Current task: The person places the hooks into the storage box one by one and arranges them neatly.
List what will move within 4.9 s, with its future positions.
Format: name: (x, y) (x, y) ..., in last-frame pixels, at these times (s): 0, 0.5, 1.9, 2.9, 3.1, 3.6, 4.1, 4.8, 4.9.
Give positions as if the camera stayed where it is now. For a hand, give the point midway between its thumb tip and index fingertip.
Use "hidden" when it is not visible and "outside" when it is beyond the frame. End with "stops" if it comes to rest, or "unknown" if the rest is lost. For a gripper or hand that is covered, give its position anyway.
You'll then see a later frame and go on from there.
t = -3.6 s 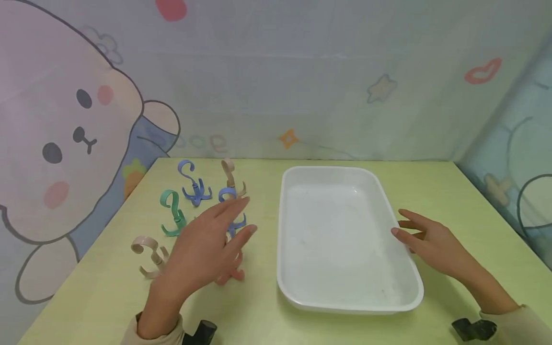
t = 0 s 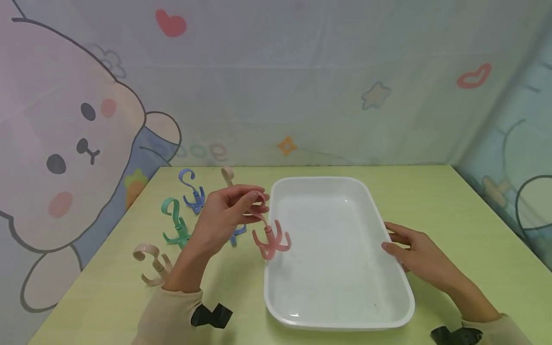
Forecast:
pink plastic claw hook: (269, 233) (279, 226) (311, 202) (323, 198) (323, 198) (326, 198) (330, 197) (335, 198) (335, 198)
left hand: (262, 193) (271, 186) (309, 167) (322, 165) (323, 165) (326, 167) (330, 168) (336, 171) (336, 171)

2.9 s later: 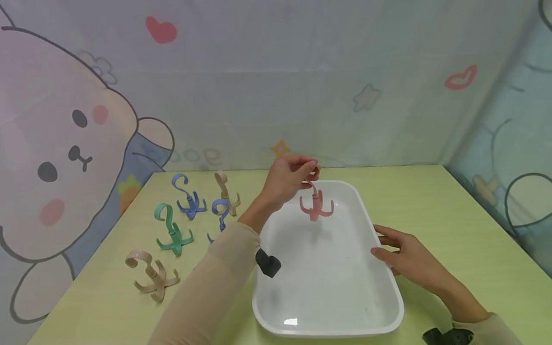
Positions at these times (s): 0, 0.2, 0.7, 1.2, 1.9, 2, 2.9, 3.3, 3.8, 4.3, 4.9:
pink plastic claw hook: (316, 200) (316, 200) (319, 200) (322, 199) (328, 200) stops
left hand: (314, 167) (315, 167) (318, 169) (323, 170) (329, 172) (329, 172) (331, 174) (332, 175) (334, 176) (333, 178) (328, 176)

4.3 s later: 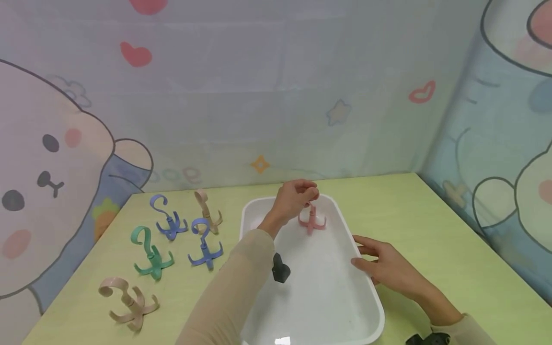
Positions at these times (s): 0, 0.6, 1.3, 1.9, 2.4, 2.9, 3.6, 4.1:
left hand: (312, 189) (307, 187) (288, 184) (272, 193) (240, 206) (190, 215) (140, 229) (134, 244)

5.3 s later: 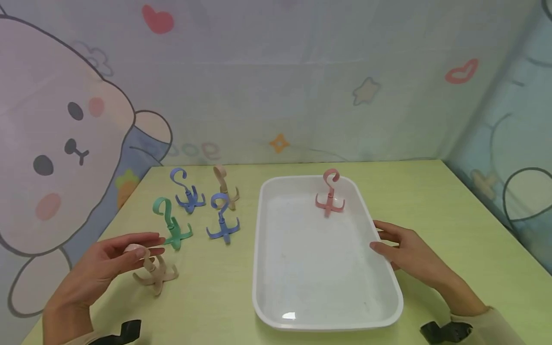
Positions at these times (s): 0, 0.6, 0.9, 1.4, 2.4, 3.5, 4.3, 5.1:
beige plastic claw hook: (151, 267) (156, 265) (160, 265) (173, 263) (195, 241) (235, 217) (262, 201) (278, 197)
left hand: (159, 240) (161, 240) (164, 235) (174, 227) (198, 205) (234, 177) (265, 163) (282, 163)

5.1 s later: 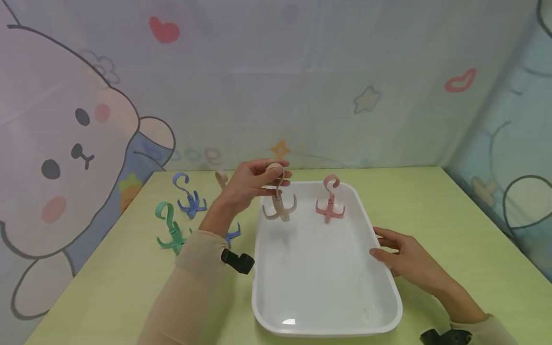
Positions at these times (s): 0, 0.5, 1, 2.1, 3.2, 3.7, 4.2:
beige plastic claw hook: (279, 201) (283, 202) (289, 199) (290, 202) stops
left hand: (283, 168) (288, 169) (295, 168) (298, 171) (298, 178) (299, 181) (292, 173)

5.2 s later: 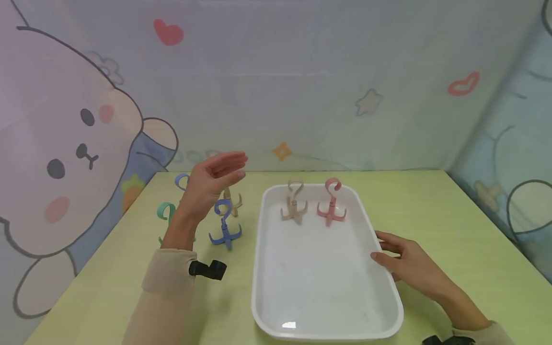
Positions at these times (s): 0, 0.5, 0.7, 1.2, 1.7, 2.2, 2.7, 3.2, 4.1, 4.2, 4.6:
blue plastic claw hook: (224, 228) (224, 228) (224, 228) (224, 228) (224, 228) (222, 229) (223, 231) (224, 231) (229, 224) (230, 224) (237, 221)
left hand: (244, 166) (229, 174) (227, 180) (227, 192) (231, 202) (233, 204) (234, 205) (234, 203) (237, 194) (237, 193) (243, 188)

